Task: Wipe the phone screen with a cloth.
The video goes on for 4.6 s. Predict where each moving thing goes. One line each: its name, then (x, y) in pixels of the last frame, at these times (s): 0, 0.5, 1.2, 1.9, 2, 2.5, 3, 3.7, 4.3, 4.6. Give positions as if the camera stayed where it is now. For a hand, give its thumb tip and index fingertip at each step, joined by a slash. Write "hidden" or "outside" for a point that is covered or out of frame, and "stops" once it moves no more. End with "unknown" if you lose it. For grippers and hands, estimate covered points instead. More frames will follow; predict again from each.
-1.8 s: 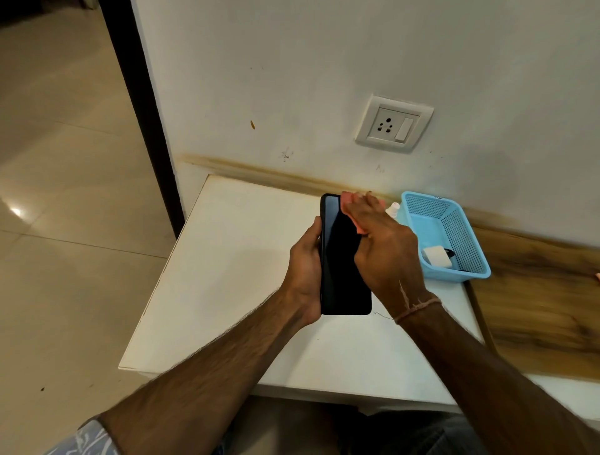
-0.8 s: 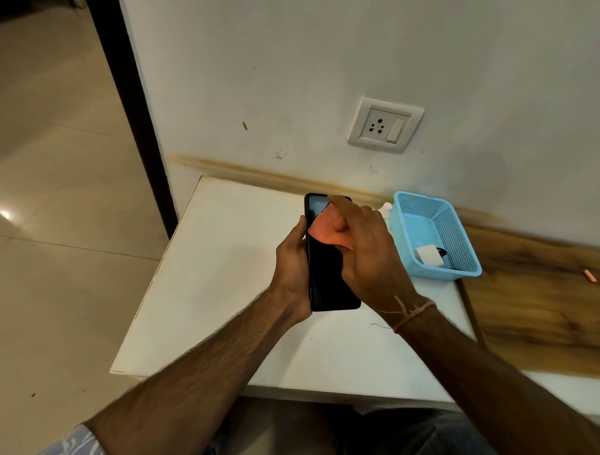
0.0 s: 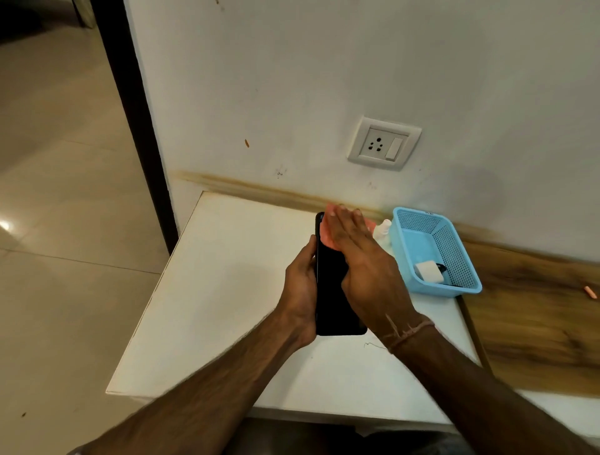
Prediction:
black smartphone: (335, 275) (328, 259) (339, 273) (341, 273) (336, 281) (341, 276) (340, 274) (329, 273) (336, 274) (336, 272)
orange cleaning cloth: (337, 230) (334, 280) (342, 241) (344, 239) (324, 253) (335, 234) (337, 233) (318, 236) (331, 233) (333, 234)
left hand: (318, 238)/(352, 248) (306, 232)/(345, 246) (316, 236)/(354, 251) (317, 238)/(352, 250) (316, 239)/(352, 252) (325, 243)/(358, 255) (321, 239)/(355, 253) (317, 238)/(349, 246) stops
right hand: (348, 251)/(335, 208) (372, 303)/(334, 255) (364, 267)/(339, 219) (364, 266)/(337, 223) (359, 274)/(326, 233) (354, 256)/(331, 221) (356, 254)/(331, 218) (346, 261)/(318, 218) (350, 260)/(319, 220) (358, 255)/(325, 213)

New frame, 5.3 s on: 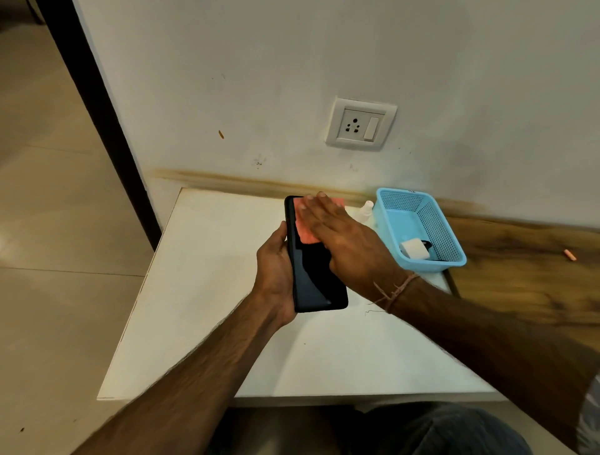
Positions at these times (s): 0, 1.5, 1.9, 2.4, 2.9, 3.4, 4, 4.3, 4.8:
black smartphone: (315, 254) (318, 255) (316, 253) (312, 253) (312, 249) (311, 247) (317, 205) (315, 287) (314, 242)
orange cleaning cloth: (310, 220) (323, 214) (326, 218) (324, 235) (333, 249) (339, 262) (320, 237) (326, 192) (329, 280)
left hand: (287, 223)/(322, 227) (293, 224)/(328, 233) (289, 223)/(327, 233) (292, 223)/(331, 233) (293, 221)/(333, 231) (287, 222)/(326, 231) (293, 221)/(330, 226) (292, 223)/(328, 222) (290, 219)/(334, 229)
right hand: (336, 247)/(302, 202) (349, 235)/(313, 197) (346, 240)/(312, 206) (356, 246)/(318, 220) (372, 262)/(324, 242) (375, 280)/(326, 253) (293, 269)/(301, 219) (288, 217)/(301, 173) (316, 353)/(309, 299)

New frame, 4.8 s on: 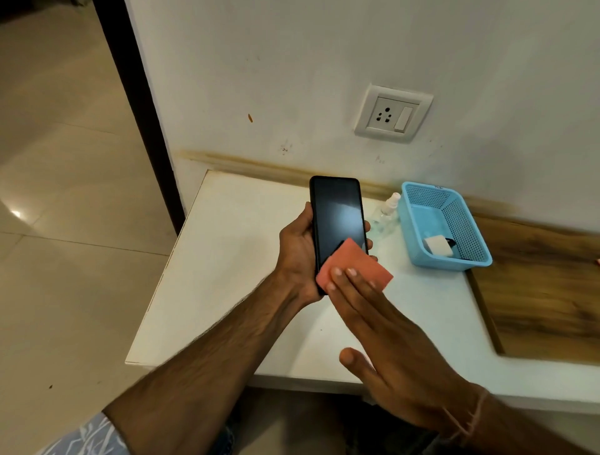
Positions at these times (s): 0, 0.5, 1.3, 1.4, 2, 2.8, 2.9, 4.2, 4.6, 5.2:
black smartphone: (339, 230) (338, 199) (337, 281) (353, 190) (342, 246) (327, 223) (334, 234) (344, 240) (336, 234) (325, 226)
orange cleaning cloth: (354, 267) hidden hidden hidden hidden (327, 238) (328, 230) (333, 157) (335, 210) (339, 295)
left hand: (317, 204)/(360, 218) (316, 206)/(352, 211) (319, 209)/(352, 206) (312, 209)/(347, 203) (320, 208)/(357, 211) (308, 203)/(348, 206) (312, 203)/(351, 205) (315, 205)/(352, 213) unknown
right hand: (338, 337)/(333, 284) (320, 241)/(332, 198) (309, 185)/(331, 153) unknown

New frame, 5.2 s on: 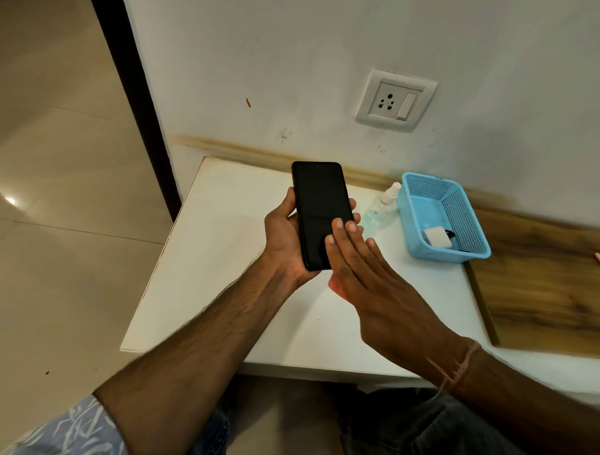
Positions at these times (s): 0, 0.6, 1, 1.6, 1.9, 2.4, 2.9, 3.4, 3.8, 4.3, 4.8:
black smartphone: (323, 215) (329, 217) (336, 223) (338, 221) (343, 220) (364, 214) (371, 212) (354, 211) (335, 222) (326, 233) (326, 237)
orange cleaning cloth: (337, 285) (404, 260) (372, 246) (397, 256) stops
left hand: (298, 190)/(343, 200) (303, 190)/(349, 201) (307, 197)/(350, 208) (304, 195)/(346, 209) (303, 194)/(338, 207) (312, 189)/(345, 199) (315, 194)/(349, 205) (306, 183)/(333, 198) (298, 200)/(317, 207) (293, 209)/(301, 217) (297, 209)/(304, 226)
right hand: (359, 282)/(332, 242) (401, 261)/(408, 254) (381, 256)/(376, 244) (367, 216)/(346, 220) (361, 217)/(353, 206) (382, 214)/(380, 206) (388, 224)/(383, 213) (367, 210)/(352, 204) (343, 220)/(330, 217) (335, 233)/(336, 225) (332, 243)/(331, 232)

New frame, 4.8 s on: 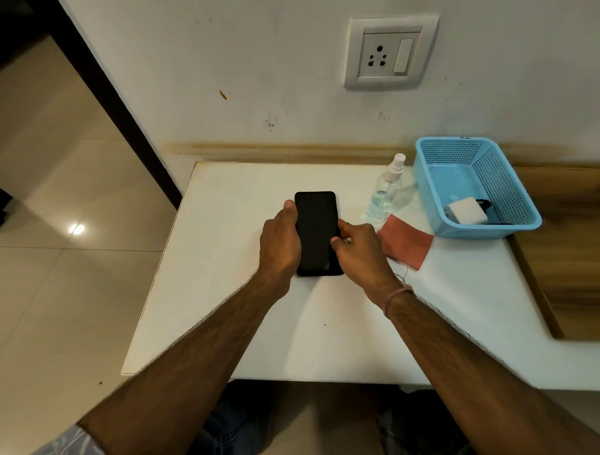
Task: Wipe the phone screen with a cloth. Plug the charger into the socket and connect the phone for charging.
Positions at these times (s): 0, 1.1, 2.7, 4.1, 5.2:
white charger adapter: (466, 211) hidden (464, 146) (351, 236) (368, 131)
black charging cable: (485, 205) hidden (484, 172) (437, 277) (397, 264)
left hand: (288, 204)/(302, 221) (472, 214)/(469, 195) (468, 144)/(456, 141) (353, 240)/(346, 228) (357, 169)/(339, 126)
right hand: (336, 235)/(335, 222) (487, 214)/(488, 210) (472, 203)/(473, 193) (469, 271)/(481, 273) (373, 138)/(385, 129)

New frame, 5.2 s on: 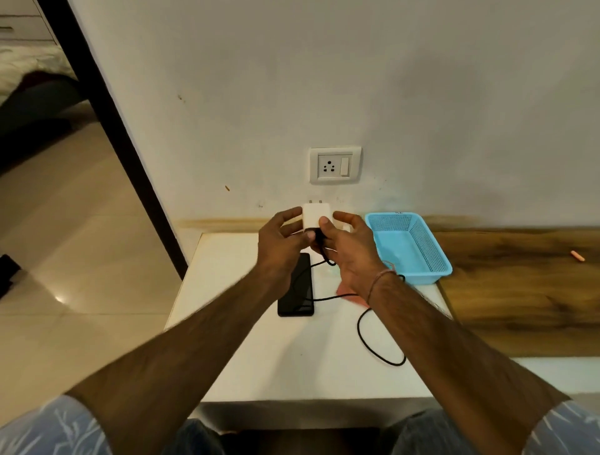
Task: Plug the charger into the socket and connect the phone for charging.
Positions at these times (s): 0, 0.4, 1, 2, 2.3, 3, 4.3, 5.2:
black smartphone: (296, 285) (296, 285) (296, 285) (296, 285) (296, 285) (309, 284) (288, 283) (293, 281)
white charger adapter: (317, 216) (328, 185) (330, 178) stops
black charging cable: (342, 296) (362, 277) (366, 277) (372, 277) (380, 287) (373, 276) (334, 230) (349, 286)
left hand: (313, 237)/(302, 212) (320, 204)/(313, 184) (323, 193)/(314, 179) (284, 281)/(309, 261) (274, 298)/(320, 290) (292, 300)/(322, 266) (303, 302)/(277, 261) (305, 304)/(281, 263)
right hand: (322, 219)/(331, 213) (331, 187)/(337, 185) (331, 179)/(336, 179) (382, 257)/(389, 265) (397, 310)/(388, 300) (397, 296)/(392, 293) (301, 266)/(297, 262) (299, 266)/(292, 264)

